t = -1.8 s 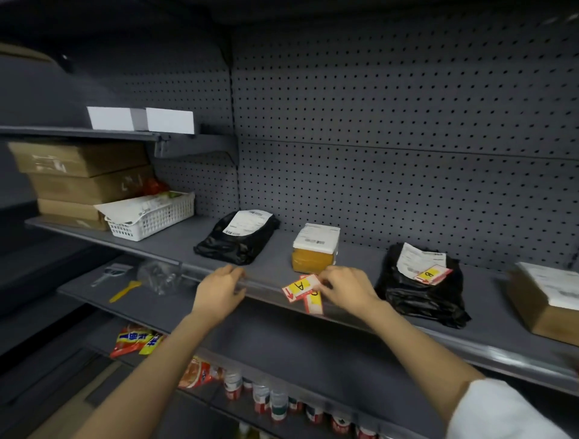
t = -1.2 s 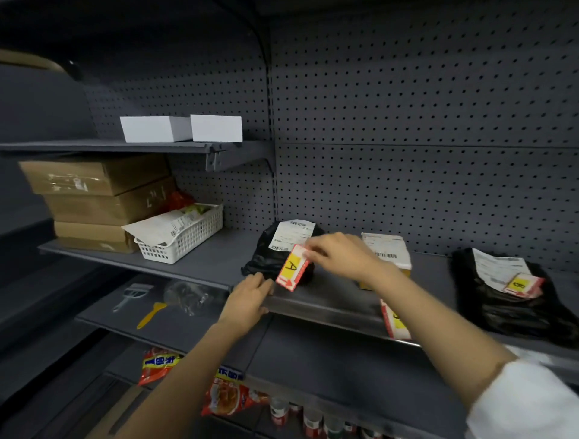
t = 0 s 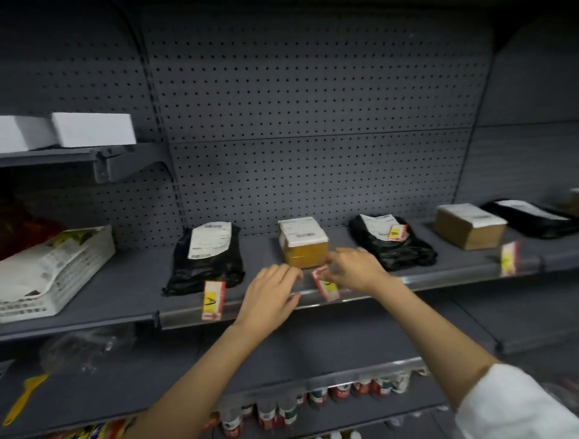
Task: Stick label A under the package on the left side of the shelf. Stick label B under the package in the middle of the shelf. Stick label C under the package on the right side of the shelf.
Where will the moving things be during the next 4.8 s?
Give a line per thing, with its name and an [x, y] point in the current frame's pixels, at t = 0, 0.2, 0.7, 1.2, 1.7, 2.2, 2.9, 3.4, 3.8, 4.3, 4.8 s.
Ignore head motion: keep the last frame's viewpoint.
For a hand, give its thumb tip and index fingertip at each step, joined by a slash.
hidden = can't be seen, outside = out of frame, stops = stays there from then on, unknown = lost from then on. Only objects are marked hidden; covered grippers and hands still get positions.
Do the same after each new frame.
red and yellow label B: [397, 233] [397, 233] [397, 233] [397, 233] [397, 233] [393, 235] [388, 227] [353, 268] [337, 271] [324, 285] [324, 285]
red and yellow label C: [326, 284] [337, 283] [451, 257] [434, 253] [430, 270] stops
left hand: [298, 297]/[298, 280] [333, 304]/[336, 285] [417, 295]/[420, 275] [419, 296]/[422, 284] [409, 261]/[406, 250] [382, 227]/[382, 218] [362, 254]/[355, 248] [315, 312]/[313, 292] [313, 312]/[313, 304] [320, 301]/[315, 288] [442, 303]/[451, 288]
right hand: [319, 275]/[322, 262] [348, 274]/[347, 271] [467, 244]/[467, 242] [447, 240]/[443, 237] [440, 232]/[437, 236] [397, 235]/[397, 218] [388, 212]/[390, 207] [347, 252]/[347, 245] [337, 259]/[340, 252] [345, 283]/[342, 266] [493, 301]/[492, 287]

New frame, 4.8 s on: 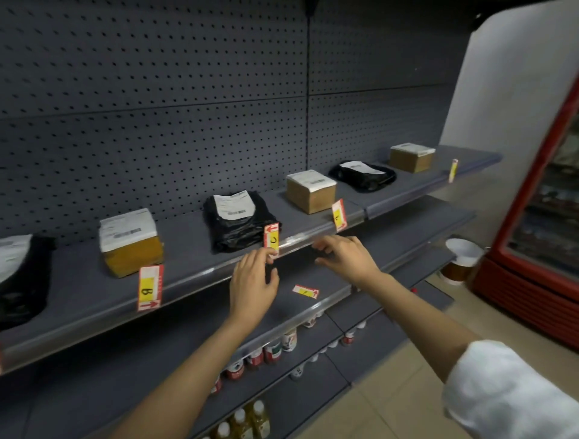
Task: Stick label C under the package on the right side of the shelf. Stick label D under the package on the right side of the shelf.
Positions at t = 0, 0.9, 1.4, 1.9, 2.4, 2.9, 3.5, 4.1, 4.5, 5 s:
red and yellow label D: [453, 170] [453, 170] [453, 170] [453, 170] [453, 170] [453, 170] [439, 156] [360, 189] [341, 207] [339, 216]
red and yellow label E: [339, 215] [348, 206] [422, 180] [412, 176] [404, 191] stops
left hand: [272, 274]/[275, 257] [352, 213]/[356, 202] [403, 205]/[404, 192] [395, 213]/[398, 199] [402, 207]/[403, 201] [453, 180]/[454, 172] [442, 168]/[444, 159] [352, 223]/[345, 212] [332, 232]/[330, 223] [333, 234]/[333, 226]
right hand: [316, 259]/[315, 246] [357, 192]/[354, 194] [430, 167]/[428, 170] [419, 164]/[417, 166] [407, 177]/[403, 178] [446, 164]/[440, 161] [446, 147]/[446, 148] [366, 177]/[364, 176] [345, 196]/[343, 195] [345, 207]/[339, 201]

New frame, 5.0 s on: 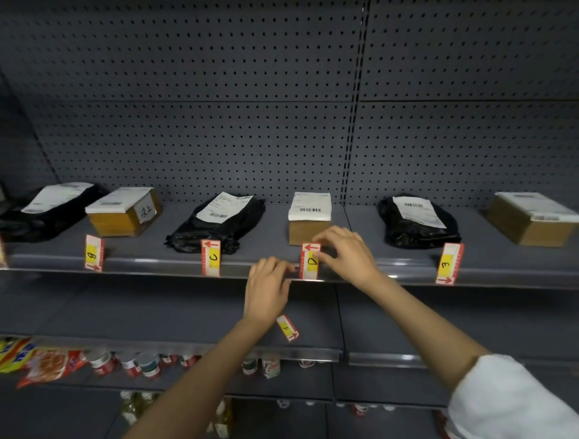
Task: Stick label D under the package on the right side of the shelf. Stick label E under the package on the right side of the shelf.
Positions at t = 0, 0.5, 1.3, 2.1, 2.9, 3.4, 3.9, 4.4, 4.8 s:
red and yellow label F: [288, 328] [288, 328] [279, 328] [505, 309] outside outside outside outside outside
left hand: [287, 280]/[291, 271] [271, 330]/[271, 319] [259, 349]/[259, 332] [478, 300]/[484, 284] [564, 298]/[576, 277] [573, 288]/[575, 280] [569, 289]/[574, 285] [519, 273]/[521, 266] [304, 294]/[299, 283]
right hand: [314, 254]/[314, 243] [308, 333]/[304, 330] [285, 339]/[288, 334] [534, 322]/[532, 317] outside outside outside [574, 230]/[570, 229] [344, 258]/[343, 259]

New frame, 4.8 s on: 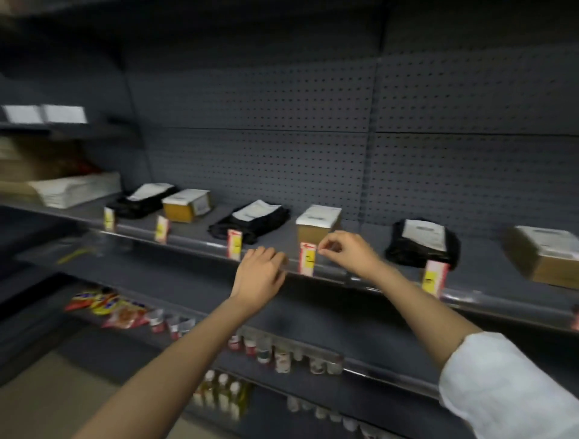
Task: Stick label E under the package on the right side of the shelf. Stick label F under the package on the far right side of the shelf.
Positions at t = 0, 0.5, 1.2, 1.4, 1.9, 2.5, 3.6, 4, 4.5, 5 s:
red and yellow label A: [109, 219] [109, 219] [109, 219] [108, 220] [105, 222] [110, 227] stops
left hand: [282, 274]/[280, 265] [126, 262]/[125, 254] [91, 217]/[95, 209] [106, 211]/[113, 204] [96, 211]/[94, 210] [93, 219]/[92, 216] [151, 225]/[160, 208] [139, 222]/[137, 220] [146, 230]/[143, 230] [142, 230]/[143, 230]
right hand: [320, 253]/[320, 254] [164, 248]/[165, 246] [115, 215]/[116, 212] [118, 216]/[120, 213] [102, 216]/[103, 215] [102, 219]/[103, 218] [160, 230]/[167, 221] [150, 230]/[155, 225] [159, 229]/[158, 227] [166, 234]/[164, 232]

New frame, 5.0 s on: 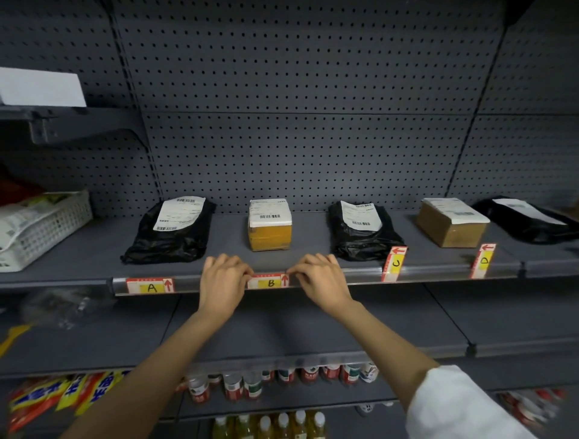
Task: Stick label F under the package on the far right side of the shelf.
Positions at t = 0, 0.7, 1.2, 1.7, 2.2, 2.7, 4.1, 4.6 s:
red and yellow label C: [394, 264] [392, 265] [373, 269] [370, 276] [350, 278] [350, 278] [350, 278] hidden
red and yellow label D: [482, 261] [482, 261] [482, 261] [482, 261] [482, 261] [484, 262] [500, 270] [500, 270]
left hand: [246, 275]/[248, 275] [385, 276]/[385, 260] [373, 264]/[373, 260] [367, 270]/[370, 265] [424, 262]/[422, 247] [486, 267]/[482, 261] [510, 261]/[509, 253] outside
right hand: [298, 272]/[288, 270] [400, 257]/[392, 244] [391, 262]/[393, 264] [396, 270]/[394, 267] [441, 259]/[443, 256] [496, 249]/[493, 246] [555, 253]/[546, 241] outside

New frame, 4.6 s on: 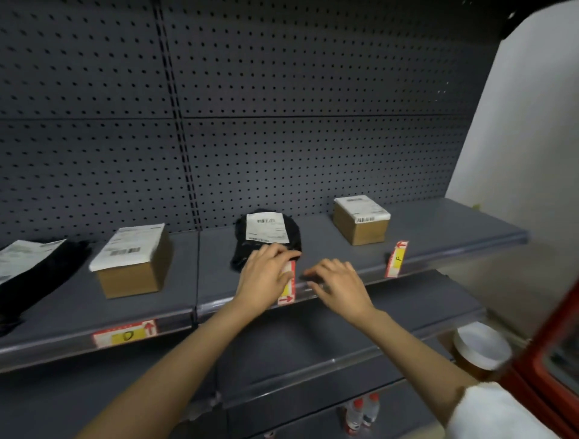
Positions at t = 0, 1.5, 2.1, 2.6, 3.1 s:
red and yellow label E: [287, 283] [268, 300] stops
red and yellow label F: [396, 259] [396, 259] [399, 264] [395, 265] [393, 270]
left hand: [291, 272]/[298, 254] [339, 277]/[339, 272] [396, 265]/[398, 260] [388, 269]/[396, 262] [384, 271]/[390, 264]
right hand: [308, 283]/[306, 274] [382, 266]/[372, 252] [410, 250]/[403, 250] [407, 251]/[399, 251] [408, 261]/[405, 260]

